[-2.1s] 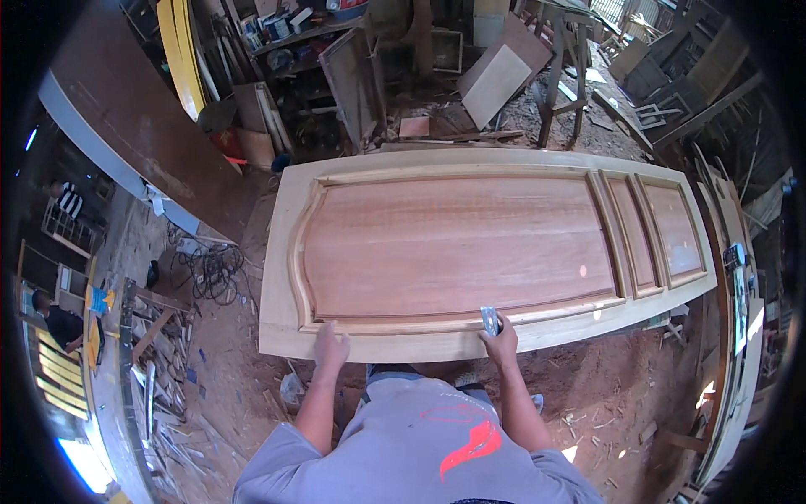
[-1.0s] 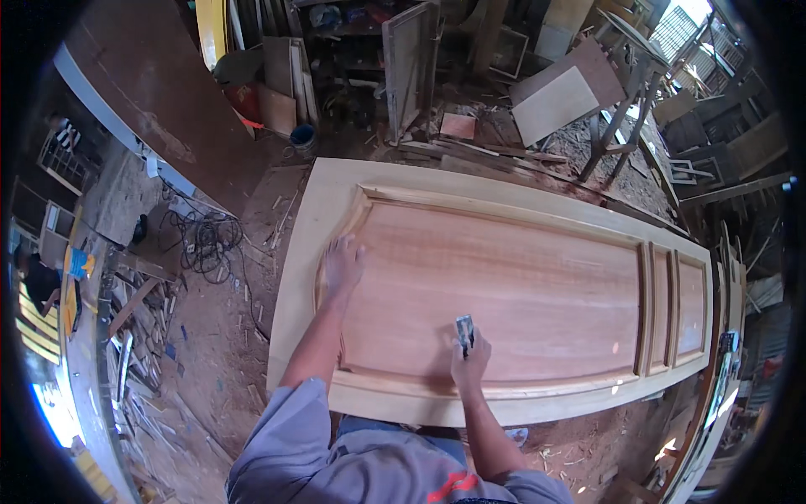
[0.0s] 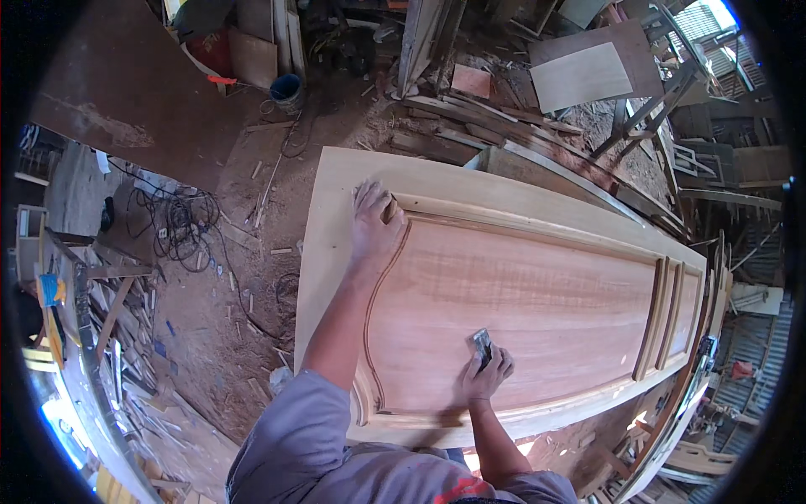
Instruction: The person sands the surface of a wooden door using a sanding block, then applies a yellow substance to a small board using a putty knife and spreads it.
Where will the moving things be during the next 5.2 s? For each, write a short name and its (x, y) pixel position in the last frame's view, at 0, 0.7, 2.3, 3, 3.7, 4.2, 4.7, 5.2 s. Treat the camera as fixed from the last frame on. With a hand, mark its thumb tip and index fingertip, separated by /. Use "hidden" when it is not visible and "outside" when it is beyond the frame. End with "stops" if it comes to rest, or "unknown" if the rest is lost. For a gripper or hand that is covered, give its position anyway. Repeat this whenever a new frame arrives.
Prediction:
small dark metal hand plane: (482, 346) (482, 354) (619, 423) hidden hidden hidden hidden hidden
left hand: (398, 211)/(388, 195) (359, 290)/(353, 277) (589, 400)/(599, 387) (646, 384)/(652, 376) (653, 373)/(660, 361) (688, 361)/(691, 356) (692, 373)/(692, 368) (692, 366)/(691, 360)
right hand: (478, 355)/(494, 346) (478, 352)/(493, 342) (602, 405)/(604, 398) (647, 396)/(642, 397) (681, 398)/(678, 397) (694, 391)/(694, 392) (688, 386)/(694, 381) (689, 387)/(689, 387)

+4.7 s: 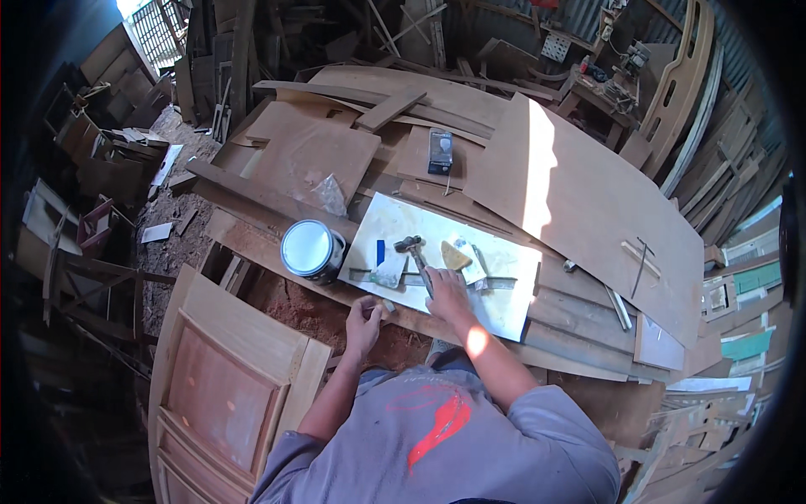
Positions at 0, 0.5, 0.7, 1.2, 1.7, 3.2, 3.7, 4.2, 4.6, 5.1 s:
white board with yellow stains: (441, 265) (441, 265) (439, 264) (439, 267) (431, 280) (402, 281) (313, 306) (242, 336) (243, 344) (269, 335)
wide putty knife with teal grip: (389, 267) (404, 257) (415, 249) (416, 252) (410, 260) (436, 231) stops
hammer: (421, 266) (435, 264) (442, 264) (449, 268) (449, 273) hidden hidden hidden hidden hidden
long steel ruler: (431, 281) (446, 279) (454, 277) (455, 278) (453, 283) (468, 258) (467, 265) (465, 274) hidden hidden
yellow-stained triangular scraper: (456, 256) (458, 255) (461, 255) (461, 257) (457, 260) (468, 241) stops
left hand: (379, 306)/(372, 299) (374, 289)/(359, 292) (375, 289)/(361, 290) (396, 298)/(395, 294) (388, 311)/(389, 306) (362, 341)/(356, 331) (276, 369)/(276, 358) (220, 397)/(217, 385) (242, 406)/(238, 394) (242, 427)/(248, 416)
right hand: (430, 298)/(429, 270) (441, 288)/(451, 273) (449, 285)/(461, 270) (460, 292)/(468, 276) (460, 295)/(468, 272) (472, 264)/(480, 236) (468, 251)/(472, 245) (420, 291)/(411, 288) (379, 284)/(368, 283) (353, 239)/(357, 241)

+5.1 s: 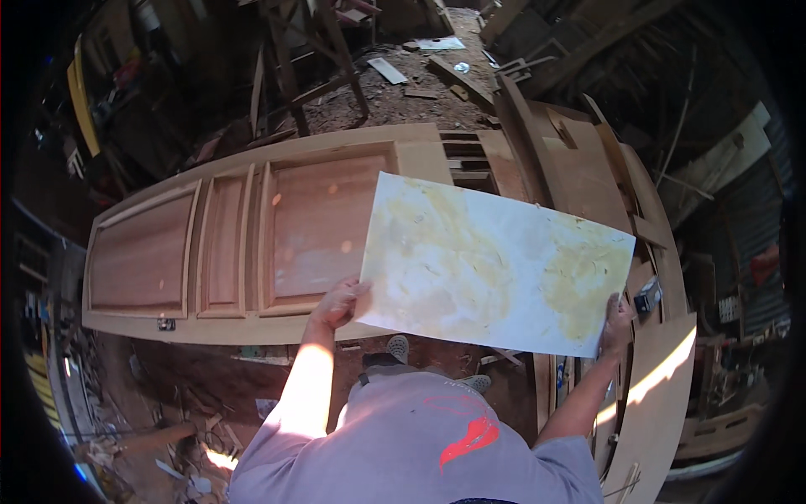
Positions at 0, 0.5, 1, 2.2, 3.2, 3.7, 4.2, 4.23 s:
white board with yellow stains: (497, 266) (454, 228) (469, 267) (389, 364) (414, 303) (394, 302) (367, 277) (366, 276)
left hand: (363, 279)/(374, 277) (358, 278)/(366, 281) (364, 337)/(368, 329) (283, 385)/(282, 380) (291, 365)/(306, 367) (301, 371)/(309, 375) (280, 362)/(292, 379) (278, 362)/(290, 381)
right hand: (616, 293)/(604, 293) (621, 287)/(624, 279) (556, 291)/(597, 257) (482, 351)/(485, 344) (364, 362)/(396, 322) (311, 433)/(289, 393) (385, 367)/(398, 348) (393, 362)/(408, 344)

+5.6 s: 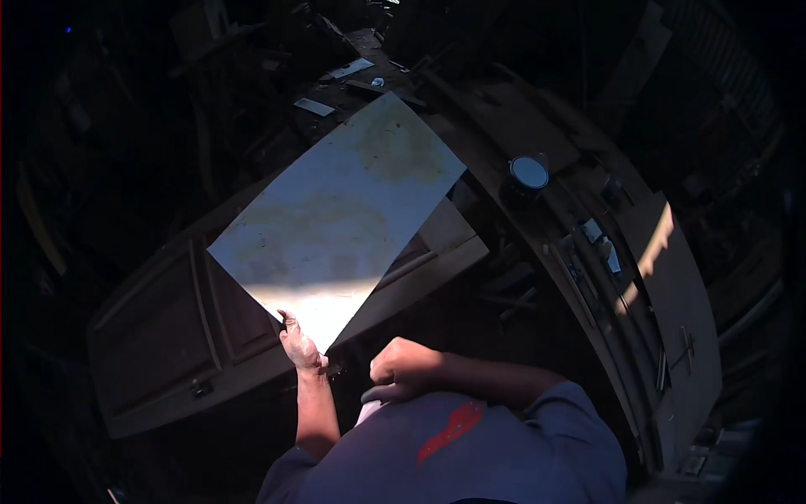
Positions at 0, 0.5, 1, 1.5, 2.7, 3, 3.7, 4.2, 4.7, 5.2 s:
white board with yellow stains: (340, 217) (364, 205) (405, 221) (411, 211) stops
wide putty knife with teal grip: (592, 231) (592, 231) (592, 231) (592, 231) (580, 205) (527, 185) (474, 219) (495, 218) (485, 240) (465, 350)
left hand: (281, 314)/(305, 318) (337, 291)/(356, 278) (424, 283)/(429, 289) (452, 282)/(451, 286) (458, 275)/(458, 278) (489, 233)/(486, 238) (474, 228)/(472, 228) (497, 230)/(492, 228) (491, 250)/(482, 249) (474, 351)/(465, 346)
right hand: (381, 395)/(374, 383) (393, 313)/(389, 304) (448, 275)/(446, 277) (552, 245)/(549, 240) (590, 216)/(585, 215) (541, 196)/(534, 194) (555, 226)/(555, 223) (582, 232)/(583, 231) (577, 240)/(580, 237) (479, 334)/(475, 335)

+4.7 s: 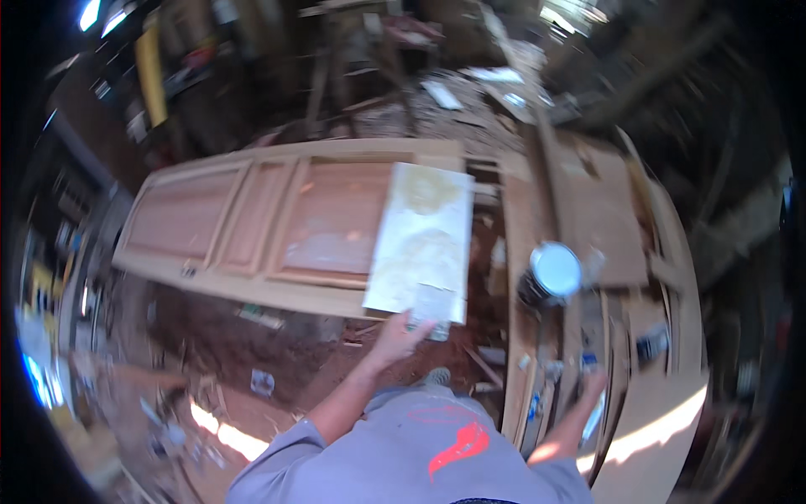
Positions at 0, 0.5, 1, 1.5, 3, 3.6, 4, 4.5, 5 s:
small dark metal hand plane: (189, 271) (189, 271) (189, 271) (189, 271) (141, 282) (137, 337) (136, 368) (144, 381) (154, 364)
wide putty knife with teal grip: (432, 310) (333, 386) (249, 372) (178, 324) (136, 299) (137, 352) (144, 379) (149, 392) (153, 377)
left hand: (433, 323)/(433, 315) (344, 392)/(347, 383) (258, 378)/(262, 374) (185, 326)/(190, 325) (143, 302)/(142, 294) (148, 350)/(145, 341) (152, 376)/(152, 367) (158, 384)/(157, 373) (167, 371)/(169, 360)
right hand: (583, 370)/(590, 369) (363, 385)/(364, 382) (267, 372)/(268, 372) (205, 282)/(209, 284) (148, 288)/(148, 278) (155, 345)/(140, 324) (156, 373)/(138, 353) (169, 385)/(145, 366) (185, 367)/(154, 350)

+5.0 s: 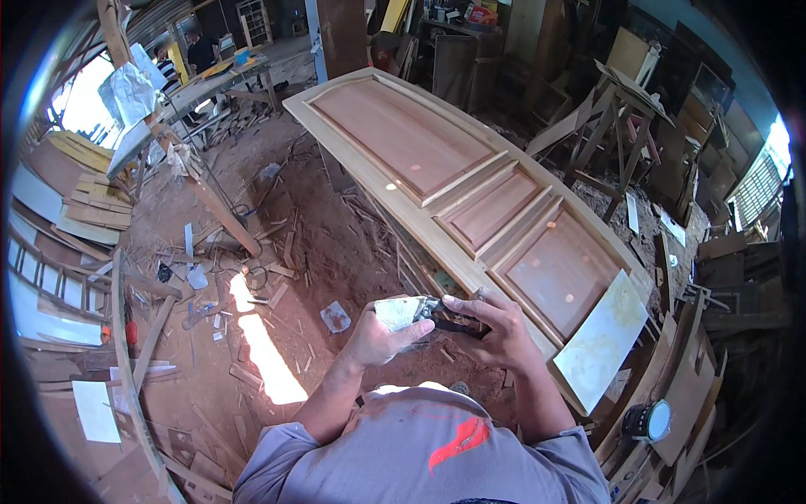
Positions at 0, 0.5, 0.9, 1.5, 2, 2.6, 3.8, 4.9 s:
small dark metal hand plane: (447, 316) (450, 318) (455, 309) (447, 321) (480, 294) (427, 315) (427, 317) (460, 288)
wide putty knife with teal grip: (399, 316) (412, 323) (411, 316) (422, 339) (394, 319) (385, 320) (406, 341) (395, 325)
left hand: (429, 324)/(430, 309) (435, 333)/(434, 327) (435, 319)/(441, 309) (441, 337)/(440, 340) (402, 322)/(407, 300) (345, 287)/(397, 288) (377, 281)/(437, 319) (370, 295)/(412, 300)
right hand: (461, 338)/(450, 298) (460, 336)/(446, 299) (471, 328)/(457, 289) (463, 337)/(444, 304) (481, 321)/(480, 281) (434, 334)/(429, 294) (445, 330)/(423, 301) (463, 305)/(463, 276)

